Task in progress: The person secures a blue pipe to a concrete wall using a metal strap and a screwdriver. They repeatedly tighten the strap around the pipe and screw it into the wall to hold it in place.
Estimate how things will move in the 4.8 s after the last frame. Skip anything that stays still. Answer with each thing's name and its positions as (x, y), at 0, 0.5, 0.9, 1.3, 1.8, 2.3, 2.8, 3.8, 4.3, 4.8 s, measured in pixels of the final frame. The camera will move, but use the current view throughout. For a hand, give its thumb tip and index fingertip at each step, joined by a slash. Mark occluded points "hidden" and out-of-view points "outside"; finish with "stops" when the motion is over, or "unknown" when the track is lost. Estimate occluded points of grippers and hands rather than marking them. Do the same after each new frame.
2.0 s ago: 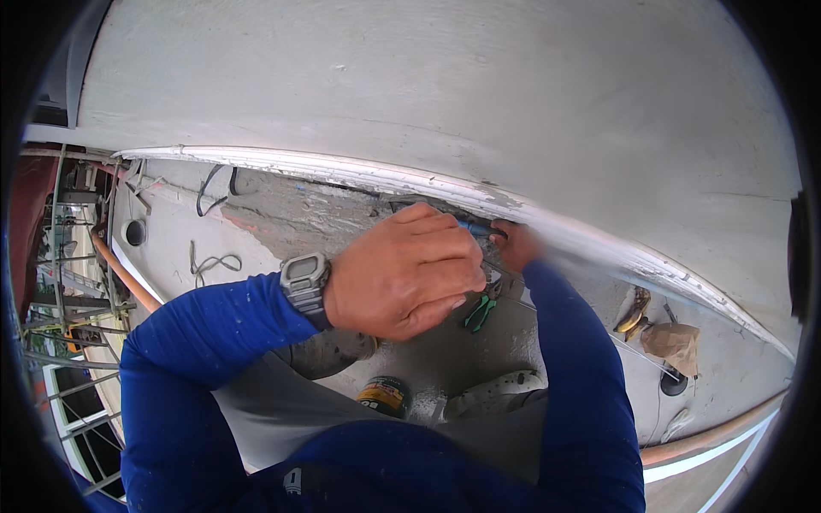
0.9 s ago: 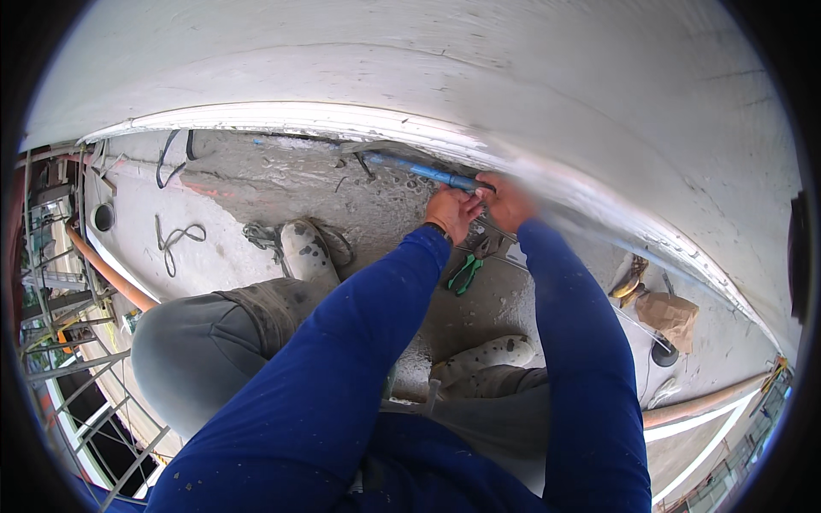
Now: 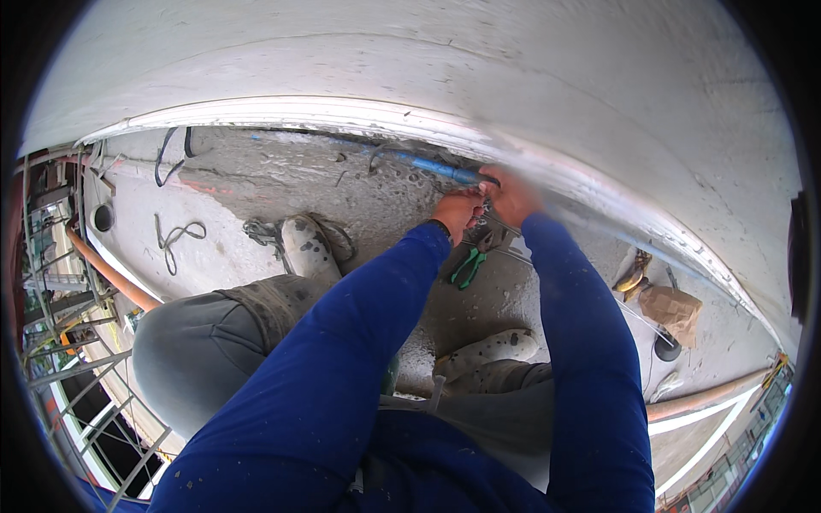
black rubber strap: (485, 180) (478, 191) (481, 181) (475, 185) (477, 187) (478, 186) (476, 182) (471, 190) (468, 184) (485, 181)
blue plastic pipe: (452, 172) (449, 175) (445, 169) (441, 172) (444, 172) (444, 172) (454, 173) (441, 172) (442, 171) (397, 157)
left hand: (482, 194)/(483, 199) (469, 233)/(460, 237) (495, 228)/(485, 232) (477, 196)/(474, 221) (471, 191)/(467, 215) (475, 189)/(471, 213) (460, 159)/(462, 178) (448, 188)/(445, 207) (428, 161)/(426, 182) (482, 164)/(475, 181)

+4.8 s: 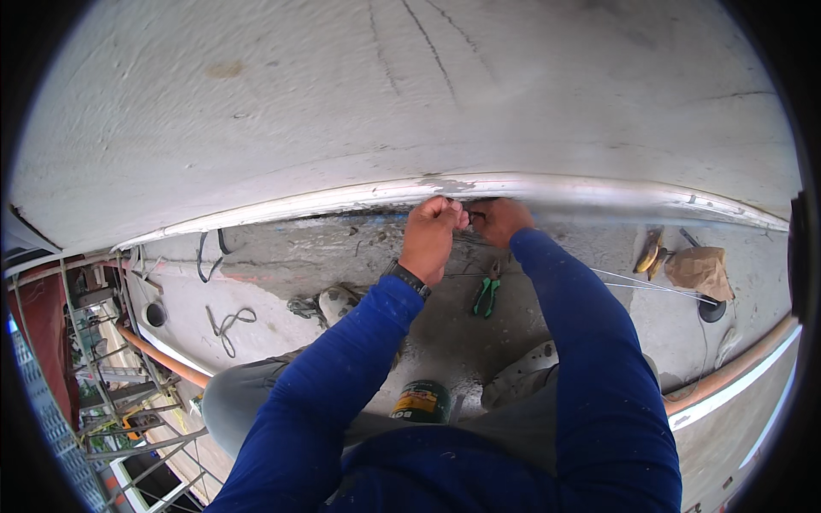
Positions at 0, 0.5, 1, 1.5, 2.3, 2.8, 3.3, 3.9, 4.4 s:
blue plastic pipe: (398, 218) (394, 219) (439, 219) (437, 218) (429, 219) (419, 221) (446, 222) stops
left hand: (457, 205)/(455, 222) (450, 208)/(444, 229) (430, 242)/(420, 217) (467, 257)/(477, 235) (454, 246)/(467, 225) (467, 237)/(464, 237) (454, 261)/(459, 248) (474, 244)/(465, 231) (483, 242)/(484, 240)

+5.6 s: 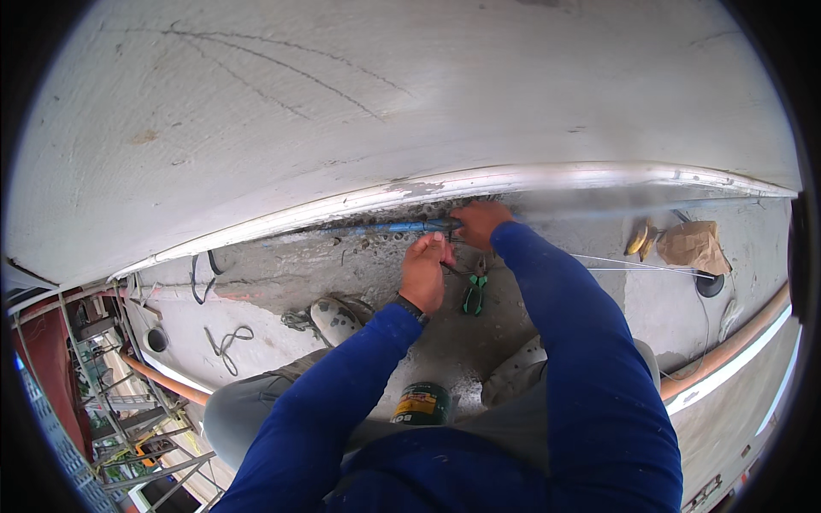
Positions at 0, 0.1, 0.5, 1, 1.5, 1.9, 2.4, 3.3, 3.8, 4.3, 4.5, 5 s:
black rubber strap: (450, 230) (451, 231) (450, 229) (450, 230) (448, 228) (442, 222) (434, 221) (427, 214) (447, 214) (451, 220) (457, 220) (448, 224)
blue plastic pipe: (421, 226) (421, 226) (418, 227) (418, 228) (415, 226) (426, 216) (429, 225) (428, 226) (415, 225) (401, 225) (403, 226) (421, 226)
left hand: (439, 233)/(445, 253) (438, 232)/(442, 252) (438, 232)/(439, 252) (432, 237)/(431, 253) (422, 226)/(422, 247) (413, 206)/(421, 217) (408, 213)/(414, 217) (407, 228)/(406, 219) (440, 247)/(443, 216) (444, 230)/(442, 206) (448, 225)/(445, 205) (441, 252)/(437, 235)
right hand: (460, 235)/(456, 217) (459, 234)/(455, 217) (458, 233)/(454, 216) (455, 236)/(453, 219) (456, 235)/(452, 216) (446, 233)/(449, 214) (448, 229)/(455, 210) (446, 221)/(458, 219) (450, 219)/(458, 217) (457, 227)/(452, 210) stops

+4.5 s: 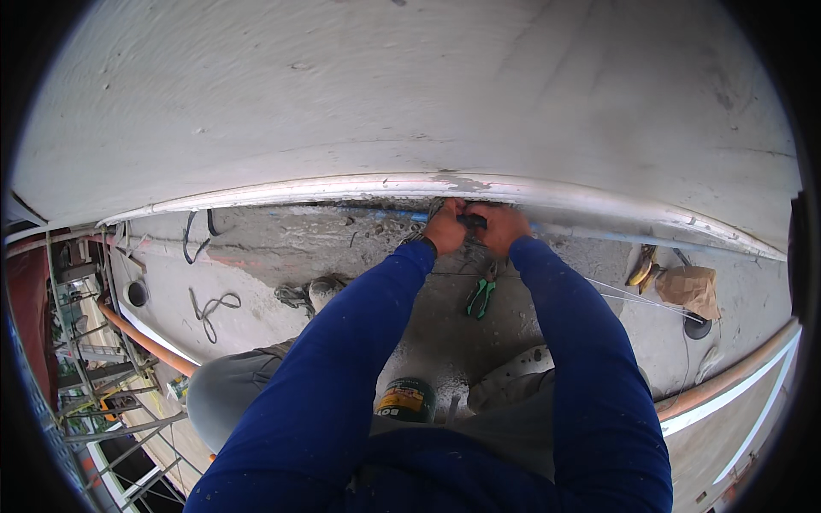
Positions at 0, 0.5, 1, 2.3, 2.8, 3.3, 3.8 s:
black rubber strap: (472, 222) (462, 224) (463, 223) (449, 228) (463, 221) stops
blue plastic pipe: (418, 218) (435, 221) stops
left hand: (462, 225)/(461, 205) (452, 250)/(450, 233) (468, 232)/(466, 226) (460, 271)/(449, 266) (453, 225)/(454, 242) (452, 234)/(454, 246) (449, 226)/(452, 237)

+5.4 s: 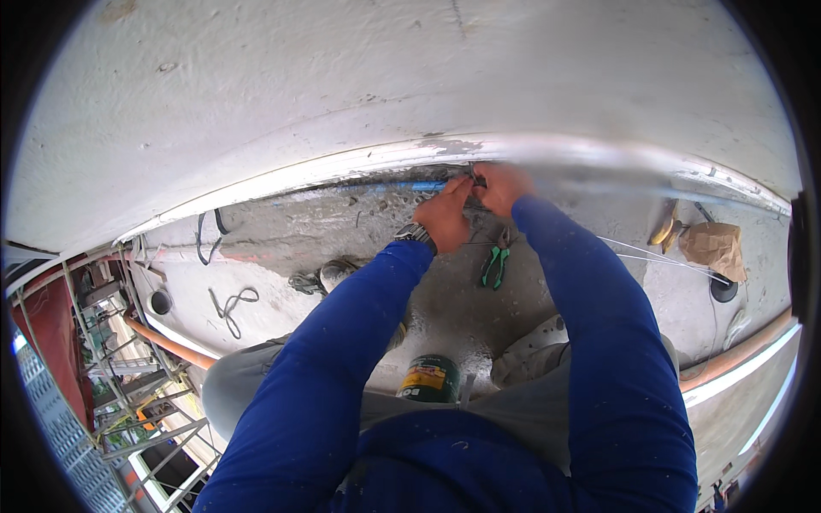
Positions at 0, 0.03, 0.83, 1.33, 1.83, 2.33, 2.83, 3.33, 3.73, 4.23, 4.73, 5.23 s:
blue plastic pipe: (428, 186) (429, 186) (417, 183) (443, 182) (441, 185) (437, 186) (438, 185) (436, 186) (435, 183) (394, 182) stops
left hand: (458, 218)/(470, 180) (458, 216)/(470, 179) (462, 191)/(462, 173) (468, 190)/(463, 180) (475, 199)/(477, 205) (465, 217)/(472, 222) (466, 225)/(471, 223) (464, 227)/(471, 224) (452, 201)/(461, 203) (449, 161)/(446, 166) (451, 172)/(462, 166) (458, 179)/(465, 170)

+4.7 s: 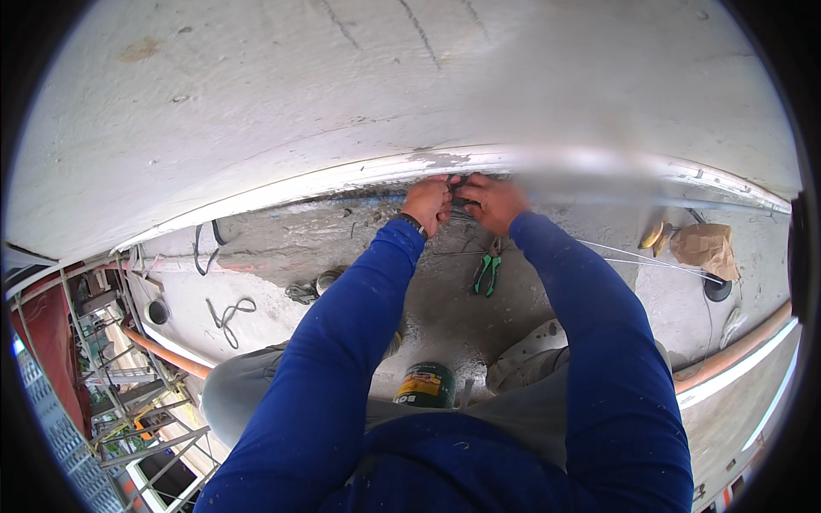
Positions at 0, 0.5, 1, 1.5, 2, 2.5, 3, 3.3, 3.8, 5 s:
black rubber strap: (459, 192) (460, 198) (469, 201) (468, 200) (470, 206) (466, 209) (465, 209) (464, 205) (468, 204) (469, 199)
blue plastic pipe: (393, 199) (388, 203) (435, 202) (436, 203) (437, 206) (434, 205) (433, 206) (432, 204) (433, 204) (413, 201)
left hand: (444, 187)/(454, 182) (451, 194)/(457, 186) (458, 216)/(453, 208) (463, 214)/(454, 196) (475, 215)/(479, 226) (464, 223)/(468, 235) (468, 228)/(470, 234) (466, 227)/(467, 231) (465, 225)/(466, 233) (456, 206)/(454, 213)

